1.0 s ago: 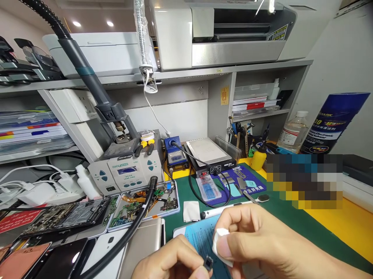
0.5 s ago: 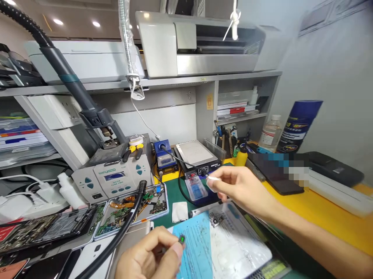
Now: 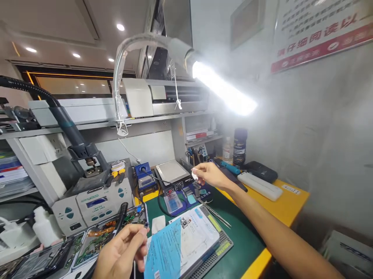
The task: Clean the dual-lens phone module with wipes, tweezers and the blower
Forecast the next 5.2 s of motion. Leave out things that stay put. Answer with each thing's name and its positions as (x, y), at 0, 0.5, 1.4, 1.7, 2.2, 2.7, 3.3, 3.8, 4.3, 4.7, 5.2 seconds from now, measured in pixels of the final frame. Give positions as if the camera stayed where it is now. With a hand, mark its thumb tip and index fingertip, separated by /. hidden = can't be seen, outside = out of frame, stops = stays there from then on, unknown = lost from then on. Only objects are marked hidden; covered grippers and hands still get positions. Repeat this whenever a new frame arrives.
crumpled white wipe: (195, 174) (193, 184) stops
small black camera module: hidden hidden hidden (156, 227) (150, 228) (149, 228) (146, 221) (146, 220) (146, 219) (148, 220) (144, 220)
silver dual-lens module frame: (185, 222) (185, 222) (182, 222) (162, 228) (158, 227) (153, 225) (152, 218) (151, 219) (150, 217) (152, 218) (148, 218)
right hand: (191, 175)/(190, 172) (196, 177)/(195, 173) (181, 226)/(178, 221) (161, 230)/(163, 235) (161, 232)/(164, 231) (153, 231)/(158, 230) (151, 225)/(158, 225) (149, 225)/(156, 226) (147, 226)/(149, 234) (149, 228)/(154, 237) (159, 217)/(165, 224)

